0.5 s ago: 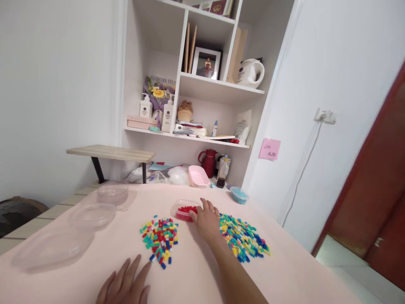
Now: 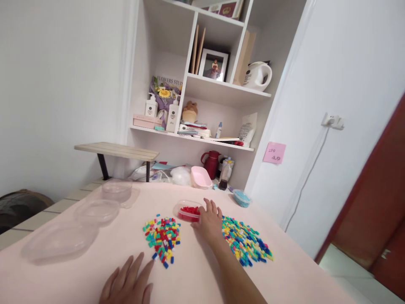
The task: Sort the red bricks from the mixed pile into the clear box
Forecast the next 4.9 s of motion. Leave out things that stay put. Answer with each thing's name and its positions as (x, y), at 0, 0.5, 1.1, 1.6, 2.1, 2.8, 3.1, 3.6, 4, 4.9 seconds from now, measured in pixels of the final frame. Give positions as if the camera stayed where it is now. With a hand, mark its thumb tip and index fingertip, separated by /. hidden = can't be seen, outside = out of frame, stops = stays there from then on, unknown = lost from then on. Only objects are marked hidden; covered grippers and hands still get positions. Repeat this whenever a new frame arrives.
small red brick: (178, 242) (178, 242) (178, 242) (183, 260) (191, 219) hidden hidden hidden hidden hidden
right hand: (195, 224)/(196, 212) (195, 218)/(190, 206) (190, 238)/(177, 243) (184, 267)/(179, 256) (189, 226)/(187, 221) (167, 265)/(163, 255) (164, 281)/(166, 260) (170, 267)/(167, 257) (191, 262)/(184, 254) (183, 238)/(184, 239)

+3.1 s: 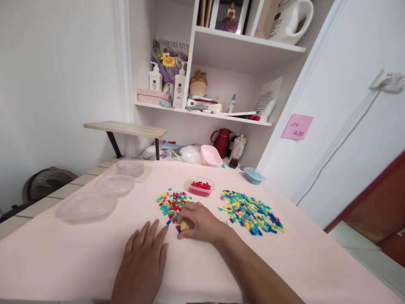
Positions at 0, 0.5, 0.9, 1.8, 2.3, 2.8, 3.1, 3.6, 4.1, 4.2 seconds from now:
right hand: (177, 242)/(178, 226) (181, 232)/(179, 224) (201, 228)/(194, 222) (193, 209)/(194, 209) (210, 183)/(206, 185) (197, 205)/(187, 205) (200, 206)/(188, 205) (201, 208)/(191, 205) (200, 210)/(191, 211) (200, 212)/(191, 216)

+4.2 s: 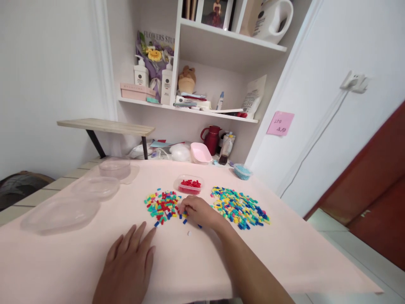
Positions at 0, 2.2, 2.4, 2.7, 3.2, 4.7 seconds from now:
small red brick: hidden hidden (180, 210) (181, 213) (181, 214) (195, 190)
right hand: (190, 210)/(180, 216) (197, 207)/(186, 204) (182, 214)/(177, 208) (191, 216)/(181, 212) (193, 212)/(184, 212) (193, 186)/(191, 188)

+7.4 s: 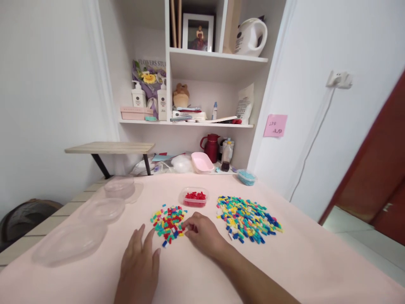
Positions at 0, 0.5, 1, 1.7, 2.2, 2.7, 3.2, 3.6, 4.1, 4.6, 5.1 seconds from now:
small red brick: (185, 229) (183, 229) (190, 212) hidden hidden hidden hidden hidden hidden hidden hidden
small red brick: hidden hidden hidden hidden hidden hidden hidden hidden (188, 213) (205, 194) hidden
left hand: (152, 246)/(153, 230) (156, 253)/(156, 237) stops
right hand: (190, 232)/(182, 230) (188, 232)/(182, 232) (190, 213)/(190, 214) (198, 189)/(193, 188) (189, 217)/(178, 215) (190, 223)/(182, 222) (194, 224)/(183, 223) (192, 223)/(183, 225) (193, 213)/(188, 214) (207, 192)/(204, 193) (185, 221)/(177, 218)

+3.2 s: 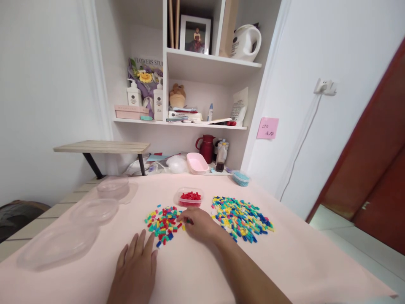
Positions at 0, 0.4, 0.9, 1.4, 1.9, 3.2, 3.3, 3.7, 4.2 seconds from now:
small red brick: hidden hidden (183, 214) (200, 195) hidden hidden hidden hidden hidden
right hand: (189, 224)/(178, 223) (187, 224)/(178, 226) (188, 214)/(183, 215) (201, 192)/(199, 194) (180, 222)/(171, 219) (194, 198)/(190, 200) (199, 193)/(194, 195) (186, 207)/(181, 208) (180, 226)/(172, 226)

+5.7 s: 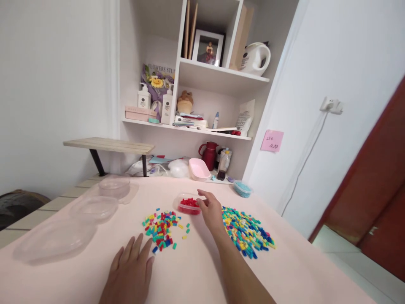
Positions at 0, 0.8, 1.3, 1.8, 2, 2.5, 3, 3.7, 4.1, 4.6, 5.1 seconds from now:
small red brick: hidden (170, 236) (174, 237) (182, 233) (183, 236) hidden hidden hidden hidden hidden hidden
right hand: (199, 199)/(197, 192) (175, 241)/(168, 237) (177, 240)/(173, 237) (188, 234)/(180, 232) (186, 237)/(181, 237) (200, 201)/(197, 194) (183, 222)/(172, 217) (184, 225)/(174, 221) (184, 223)/(174, 217) (179, 228)/(171, 221) (182, 227)/(174, 220)

